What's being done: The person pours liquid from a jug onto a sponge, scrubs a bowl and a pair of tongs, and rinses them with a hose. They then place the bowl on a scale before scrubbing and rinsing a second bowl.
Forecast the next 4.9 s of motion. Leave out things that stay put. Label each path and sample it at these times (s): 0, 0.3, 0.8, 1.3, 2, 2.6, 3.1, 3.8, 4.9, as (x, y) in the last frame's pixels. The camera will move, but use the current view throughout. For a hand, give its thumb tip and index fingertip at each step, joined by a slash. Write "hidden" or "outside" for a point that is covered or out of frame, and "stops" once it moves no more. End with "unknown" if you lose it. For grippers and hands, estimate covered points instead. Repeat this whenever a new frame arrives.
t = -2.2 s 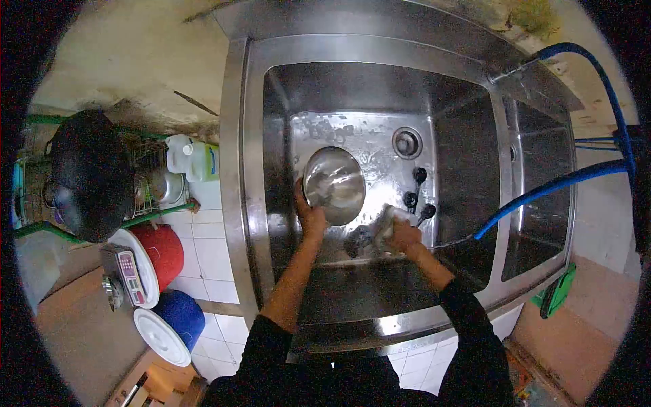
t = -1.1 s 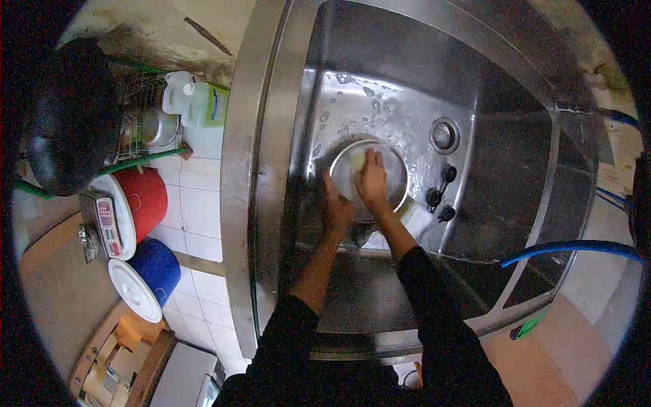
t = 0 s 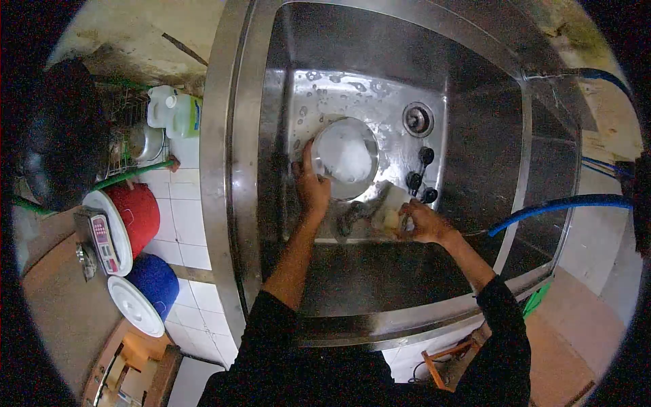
stainless steel bowl: (345, 159) (330, 170) (338, 191) (339, 168) (336, 160) (347, 168) (353, 165) (360, 167) (364, 161)
yellow sponge: (391, 219) (391, 223) (361, 114) (307, 86) stops
white plastic soap tray: (394, 211) (394, 211) (365, 110) (317, 83) stops
dark steel wool scrubber: (351, 218) (351, 218) (351, 218) (351, 218) (346, 155) (350, 173) (345, 164) (342, 170) (350, 163)
left hand: (321, 176)/(307, 142) (305, 188)/(285, 166) (309, 196)/(298, 183) (307, 167)/(305, 176) (319, 177)/(291, 150) (326, 185)/(295, 164) (332, 182)/(307, 156) (339, 185)/(317, 155) (341, 170)/(321, 142)
right hand: (402, 225)/(402, 207) (410, 198)/(411, 187) (389, 118)/(392, 117) (395, 151)/(400, 150) (355, 165)/(353, 151) (348, 174)/(346, 163) (344, 180)/(343, 164) (339, 174)/(338, 162) (349, 169)/(348, 156)

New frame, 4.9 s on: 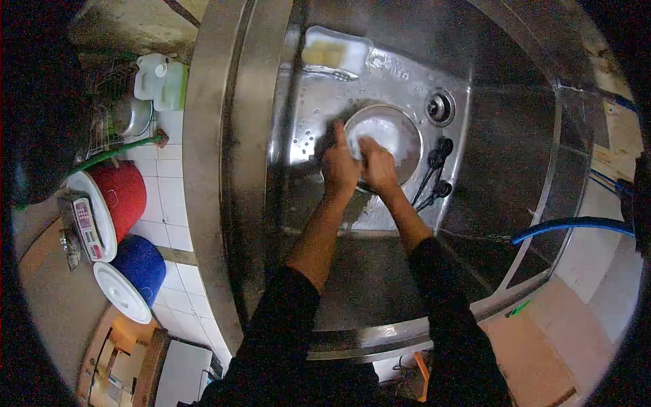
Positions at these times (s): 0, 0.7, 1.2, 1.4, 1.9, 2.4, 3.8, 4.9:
stainless steel bowl: (382, 148) (387, 149) (389, 152) (391, 153) (384, 155) (395, 151) (374, 147) (378, 157)
dark steel wool scrubber: (364, 149) (389, 164) (380, 158) (390, 158) (385, 160) hidden (362, 149) (376, 145)
left hand: (355, 156)/(334, 122) (359, 152)/(344, 114) (357, 160)/(337, 124) (355, 158)/(347, 124) (350, 161)/(340, 126) (383, 158)/(384, 115) (340, 147)/(329, 106) (348, 147)/(354, 113)
right hand: (363, 155)/(362, 140) (390, 165)/(392, 144) (377, 161)/(377, 142) (385, 157)/(384, 142) (382, 167)/(383, 163) (378, 151)/(373, 141) (355, 156)/(358, 143) (370, 146)/(374, 135)

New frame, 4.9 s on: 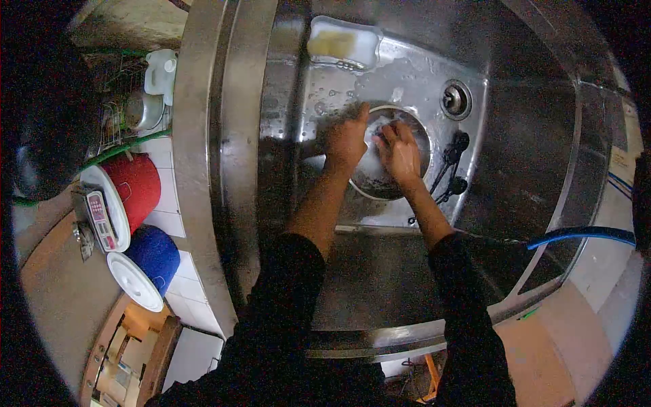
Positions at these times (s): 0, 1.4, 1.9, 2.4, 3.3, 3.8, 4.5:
stainless steel bowl: (388, 152) (394, 151) (392, 156) (394, 155) (396, 162) (387, 167) (449, 209)
dark steel wool scrubber: (386, 138) (390, 131) (379, 168) (395, 153) (388, 179) (380, 207) (380, 207)
blue water hose: (580, 232) (580, 232) (580, 232) (580, 232) (580, 232) (580, 232) (609, 197)
left hand: (357, 140)/(362, 105) (361, 147)/(358, 114) (363, 148)/(364, 112) (361, 145)/(368, 111) (368, 148)/(372, 115) (353, 156)/(352, 129) (429, 181)/(411, 158)
right hand: (379, 140)/(384, 128) (384, 137)/(385, 131) (383, 164)/(381, 153) (389, 162)/(388, 143) (384, 178)/(387, 172) (466, 236)/(458, 233) (541, 224)/(533, 211)

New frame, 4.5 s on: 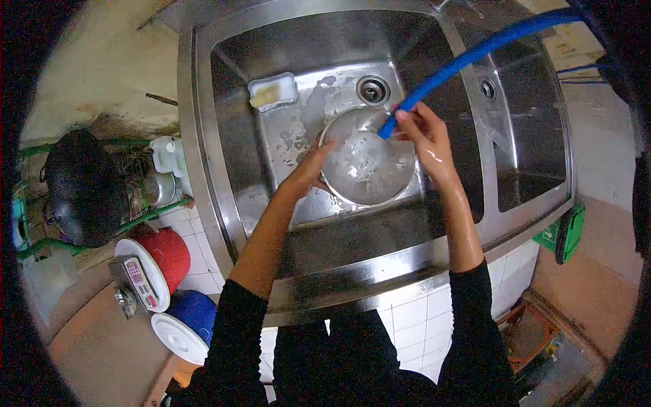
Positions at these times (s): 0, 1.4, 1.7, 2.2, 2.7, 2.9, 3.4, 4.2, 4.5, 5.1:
stainless steel bowl: (367, 157) (316, 137) (324, 150) (322, 112) (317, 117) (312, 132) (312, 147) (318, 145) stops
dark steel wool scrubber: (347, 192) (347, 192) (347, 192) (347, 192) (347, 192) (335, 192) (326, 142) (317, 160) (316, 154) (320, 150)
blue water hose: (470, 56) (404, 52) (368, 51) (407, 75) (504, 104) stops
left hand: (331, 142)/(327, 138) (279, 118)/(278, 106) (282, 129)/(288, 134) (294, 127)/(311, 95) (291, 134)/(285, 105) (289, 143)/(276, 138) (302, 165)/(279, 151) (296, 154)/(282, 133) (299, 156)/(280, 133) (300, 158)/(280, 135)
right hand: (400, 114)/(399, 114) (371, 71)/(377, 74) (330, 70)/(337, 72) (337, 112)/(332, 120) (356, 198)/(346, 181) (342, 201)/(325, 193) (324, 140)/(322, 130) (316, 158)/(315, 152) (314, 154)/(309, 144) (319, 152)/(311, 143)

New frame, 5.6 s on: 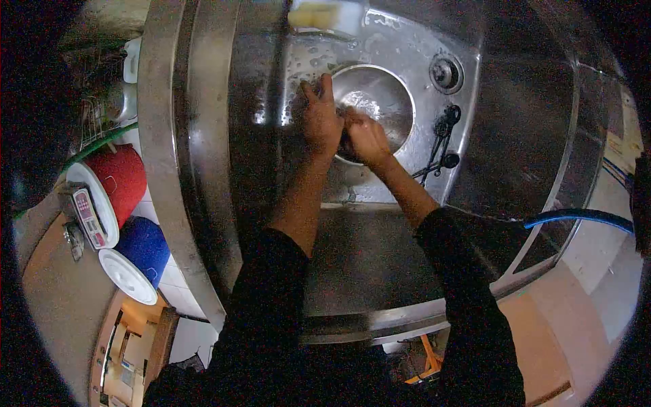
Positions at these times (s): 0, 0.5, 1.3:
stainless steel bowl: (368, 114) (373, 107) (374, 101)
dark steel wool scrubber: (348, 130) (363, 92) (364, 93)
right hand: (348, 127)/(345, 111) (357, 107)/(359, 86) (361, 102)/(360, 78)

